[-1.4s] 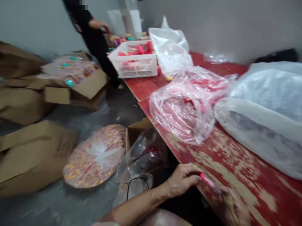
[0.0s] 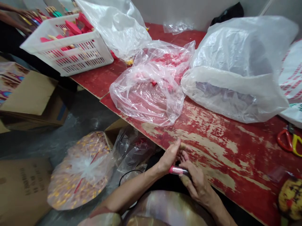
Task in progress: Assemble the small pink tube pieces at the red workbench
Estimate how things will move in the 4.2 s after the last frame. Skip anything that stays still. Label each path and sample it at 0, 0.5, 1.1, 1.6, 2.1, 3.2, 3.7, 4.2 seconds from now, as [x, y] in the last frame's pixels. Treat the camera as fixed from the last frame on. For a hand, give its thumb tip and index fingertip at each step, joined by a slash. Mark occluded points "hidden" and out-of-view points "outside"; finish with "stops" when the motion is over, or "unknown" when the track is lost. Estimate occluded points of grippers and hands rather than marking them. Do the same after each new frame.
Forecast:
pink and clear tube: [178, 171] [186, 159] [179, 166] [179, 174] [174, 163] [175, 172] [165, 164] hidden
left hand: [178, 136]/[192, 152] [169, 129]/[183, 137] [180, 133]/[190, 145] [183, 140]/[193, 157] [166, 131]/[181, 143] [171, 137]/[188, 152] [162, 160]/[165, 162] [134, 147]/[134, 147]
right hand: [182, 174]/[177, 167] [192, 159]/[186, 157] [180, 172]/[176, 162] [182, 180]/[176, 170] [177, 169]/[173, 162] [177, 178]/[173, 173] [170, 167]/[166, 160] [182, 164]/[178, 160]

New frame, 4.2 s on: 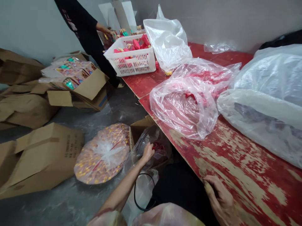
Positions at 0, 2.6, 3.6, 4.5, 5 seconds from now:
clear tube sleeve: hidden [264, 139] [234, 183] [233, 185] [229, 183]
right hand: [209, 186]/[204, 180] [261, 141]/[258, 136] [238, 191]/[232, 179] [229, 186]/[226, 176] [231, 184]/[223, 178]

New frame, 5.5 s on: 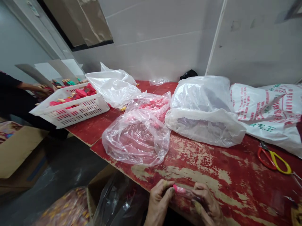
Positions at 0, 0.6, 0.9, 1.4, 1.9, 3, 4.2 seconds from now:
pink tube insert: [179, 189] [183, 194] [182, 192] [182, 191] [182, 191] [180, 194] [183, 195]
left hand: [176, 188]/[178, 188] [181, 195]/[179, 191] [180, 192]/[179, 187] [179, 191]/[180, 188] [178, 190]/[178, 189] [175, 187]/[176, 192] [176, 188]/[177, 192]
right hand: [195, 202]/[192, 194] [195, 197]/[190, 194] [195, 197]/[190, 190] [193, 196]/[189, 189] [194, 198]/[191, 195] [193, 199]/[191, 198] [192, 195]/[190, 200]

